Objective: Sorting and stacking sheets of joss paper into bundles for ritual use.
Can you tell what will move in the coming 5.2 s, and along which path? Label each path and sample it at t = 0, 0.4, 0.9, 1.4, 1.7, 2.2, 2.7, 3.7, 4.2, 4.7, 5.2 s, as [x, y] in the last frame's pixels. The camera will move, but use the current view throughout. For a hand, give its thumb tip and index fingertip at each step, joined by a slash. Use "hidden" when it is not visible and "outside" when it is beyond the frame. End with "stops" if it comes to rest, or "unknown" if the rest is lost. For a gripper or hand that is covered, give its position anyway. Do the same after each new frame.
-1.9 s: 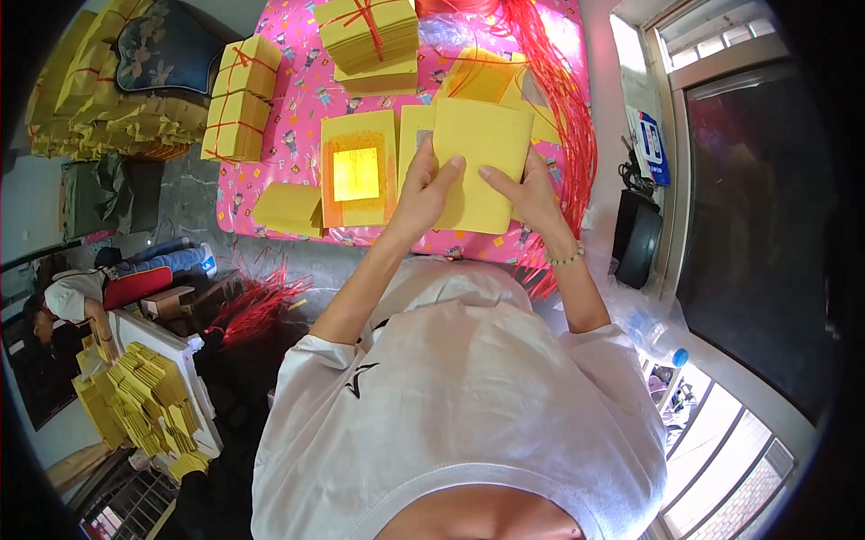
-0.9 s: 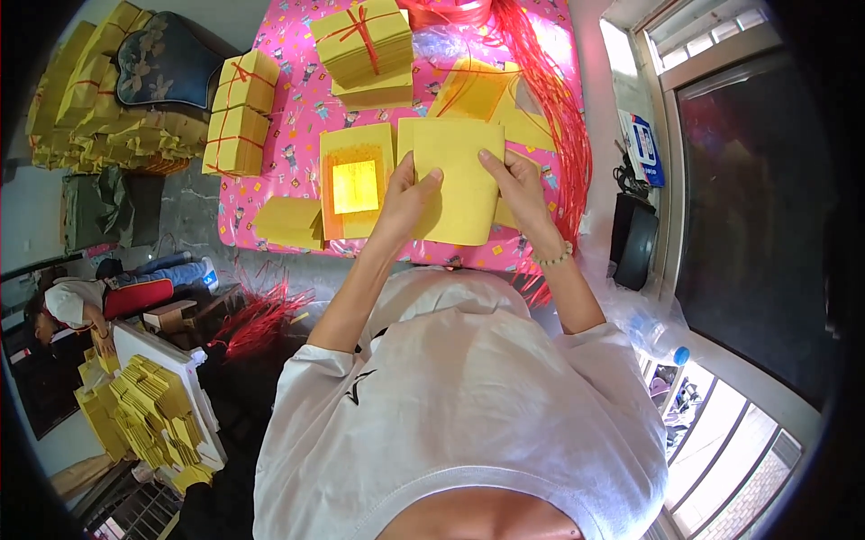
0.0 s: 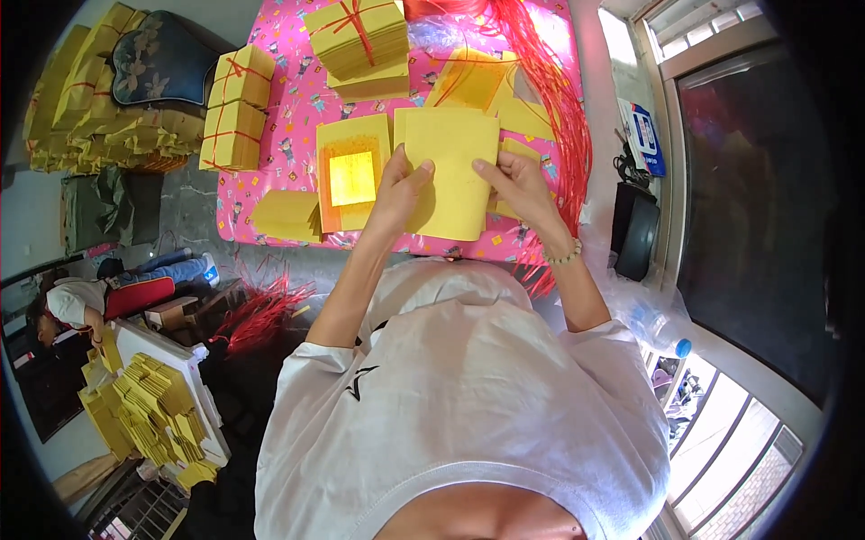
folded yellow joss paper sheets: [449, 175] [443, 181] [431, 172] [436, 175] [483, 186] [535, 181] [516, 181] [513, 181] stops
left hand: [434, 161]/[432, 139] [428, 162]/[428, 140] [416, 158]/[411, 139] [414, 161]/[407, 142] [454, 175]/[452, 156] [433, 192]/[432, 184] [429, 193]/[429, 187] [422, 205]/[417, 191] [419, 232]/[420, 212] [420, 224]/[414, 220] [421, 222]/[414, 218]
right hand: [478, 163]/[467, 164] [468, 183]/[465, 189] [463, 198]/[462, 205] [466, 209]/[462, 210] [500, 185]/[495, 177] [550, 188]/[546, 183] [526, 183]/[528, 181] [529, 182]/[545, 173] [463, 229]/[467, 208] [462, 226]/[466, 218] [461, 220]/[466, 217]

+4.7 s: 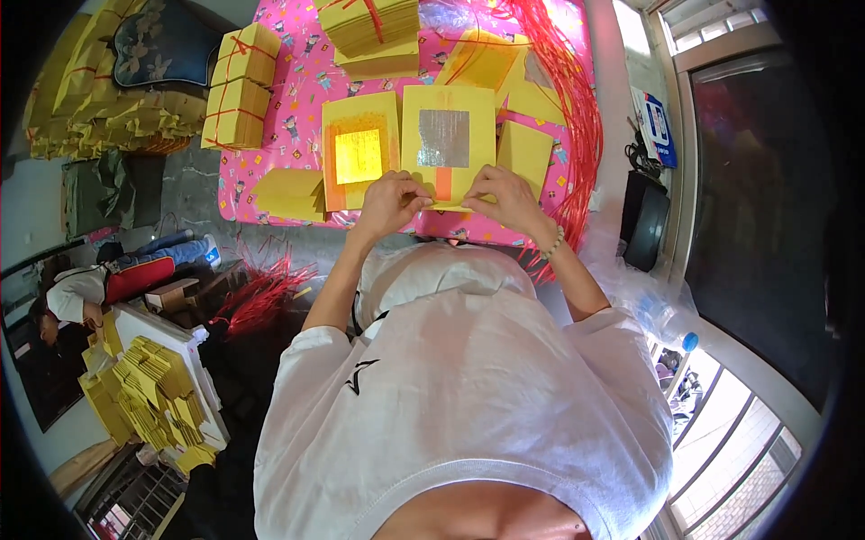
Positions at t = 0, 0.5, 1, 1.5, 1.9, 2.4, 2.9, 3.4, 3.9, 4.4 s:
folded yellow joss paper sheets: [449, 144] [448, 145] [449, 144] [459, 135] [466, 141] [466, 142] [470, 151] stops
left hand: [427, 203]/[421, 199] [428, 201]/[422, 198] [429, 202]/[421, 197] [427, 171]/[434, 152] [443, 169]/[449, 147] [449, 163]/[433, 122] [452, 136]/[453, 117] [462, 137]/[461, 119] [461, 148]/[456, 122] [457, 138]/[452, 110]
right hand: [470, 207]/[474, 199] [470, 201]/[474, 198] [467, 199]/[476, 195] [483, 159]/[509, 123] [460, 174]/[476, 121] [459, 167]/[466, 135] [475, 144]/[474, 127] [476, 144]/[483, 118] [480, 156]/[484, 128] [493, 129]/[484, 127]

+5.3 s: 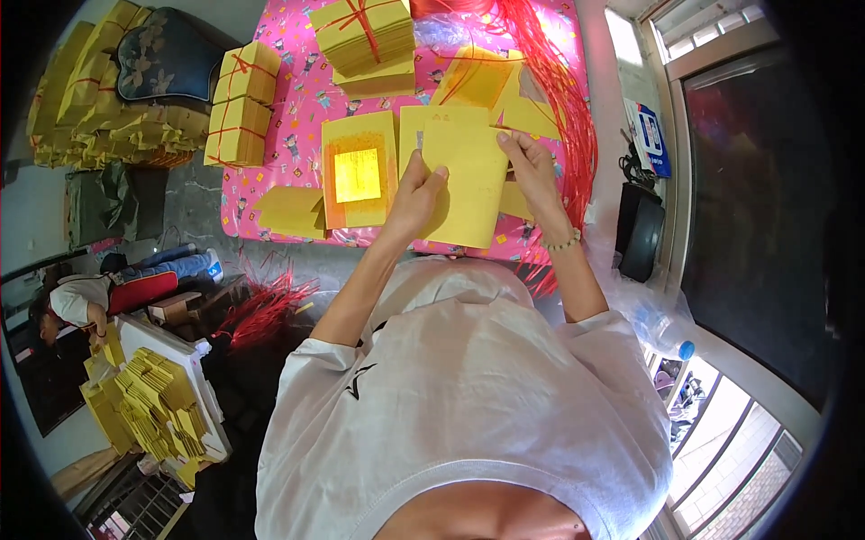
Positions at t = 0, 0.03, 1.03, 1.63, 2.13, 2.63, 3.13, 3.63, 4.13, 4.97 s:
folded yellow joss paper sheets: [464, 184] [464, 184] [462, 179] [451, 162] [481, 190] [498, 191] [547, 183] [524, 181] [525, 181] [519, 178]
left hand: [444, 169]/[443, 154] [444, 169]/[442, 154] [437, 165]/[436, 149] [424, 158]/[421, 149] [445, 178]/[444, 160] [456, 176]/[457, 159] [440, 182]/[440, 172] [433, 188]/[435, 182] [435, 190]/[437, 185] [424, 222]/[422, 204]
right hand: [501, 136]/[493, 147] [502, 136]/[494, 148] [477, 190]/[472, 193] [475, 206]/[478, 214] [502, 159]/[497, 167] [506, 179]/[498, 179] [559, 183]/[553, 180] [534, 178]/[535, 179] [533, 176]/[537, 178] [524, 176]/[534, 168]

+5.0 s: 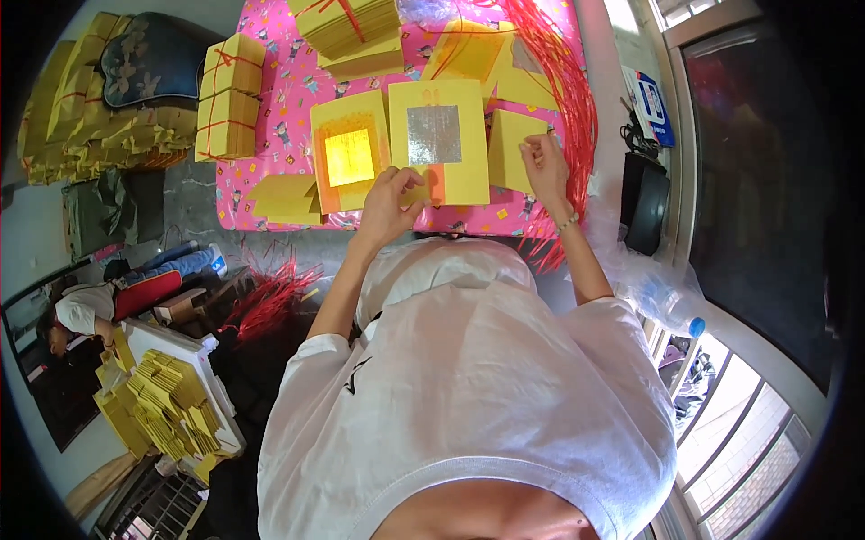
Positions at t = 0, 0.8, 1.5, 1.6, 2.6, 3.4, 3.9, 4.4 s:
folded yellow joss paper sheets: [438, 140] [437, 139] [436, 140] [437, 140] [455, 135] [458, 139] [452, 143] [452, 142]
left hand: [420, 201]/[416, 182] [419, 201]/[413, 195] [421, 200]/[414, 197] [421, 200]/[414, 197] [421, 159]/[420, 144] [440, 157]/[432, 120] [442, 139]/[441, 120] [437, 127]/[441, 117]
right hand: [523, 148]/[532, 140] [466, 197]/[471, 193] [466, 192]/[472, 193] [466, 191]/[472, 193] [460, 154]/[508, 86] [447, 161]/[456, 124] [458, 131]/[458, 118] [459, 126]/[456, 115]

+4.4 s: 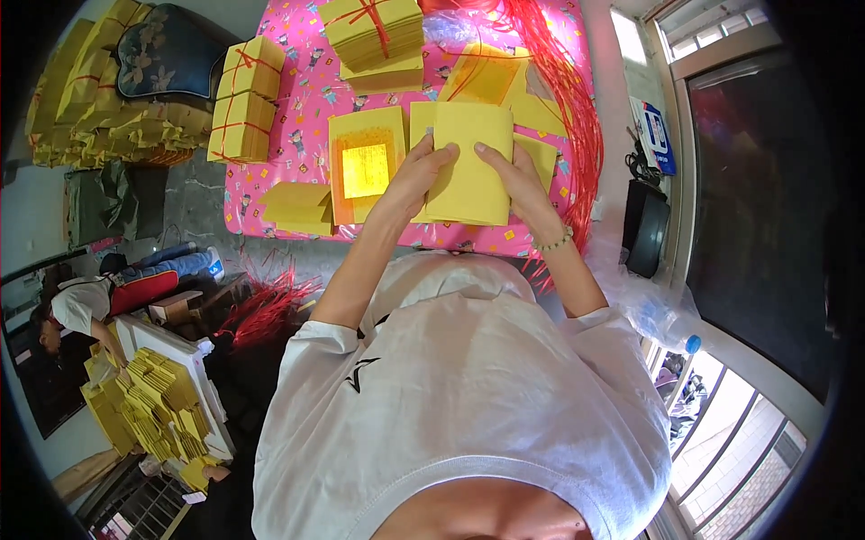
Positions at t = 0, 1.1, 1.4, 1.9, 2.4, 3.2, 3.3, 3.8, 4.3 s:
folded yellow joss paper sheets: [470, 163] [477, 165] [475, 165] [471, 174] [463, 167] [459, 176] [459, 177] [462, 169] [463, 164]
left hand: [458, 148]/[461, 138] [462, 158]/[455, 130] [460, 156]/[456, 132] [458, 158]/[454, 135] [446, 160]/[444, 140] [447, 174]/[446, 158] [447, 174]/[446, 158] [450, 156]/[448, 139] [449, 153]/[448, 145]
right hand: [479, 148]/[475, 137] [478, 164]/[487, 134] [496, 146]/[489, 133] [513, 131]/[501, 128] [491, 161]/[486, 148] [491, 182]/[487, 155] [489, 184]/[487, 156] [487, 171]/[479, 165] [495, 150]/[484, 160]

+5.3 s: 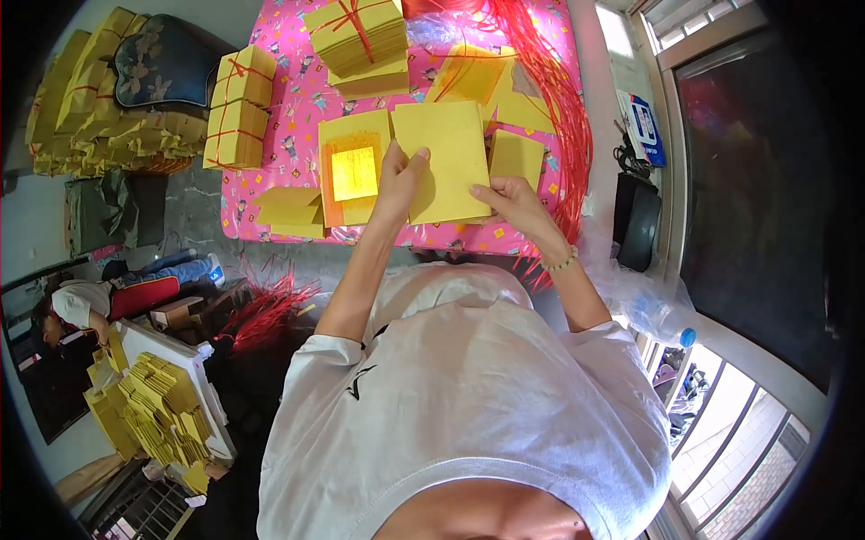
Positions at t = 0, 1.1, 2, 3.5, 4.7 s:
folded yellow joss paper sheets: [442, 162] [442, 196] [541, 169] [515, 172] [516, 173]
left hand: [427, 150]/[424, 137] [429, 178]/[430, 162] [430, 198]/[425, 181] unknown
right hand: [473, 186]/[466, 194] [486, 158]/[477, 163] [560, 177]/[558, 176] [531, 174]/[543, 178] [533, 170]/[553, 165]

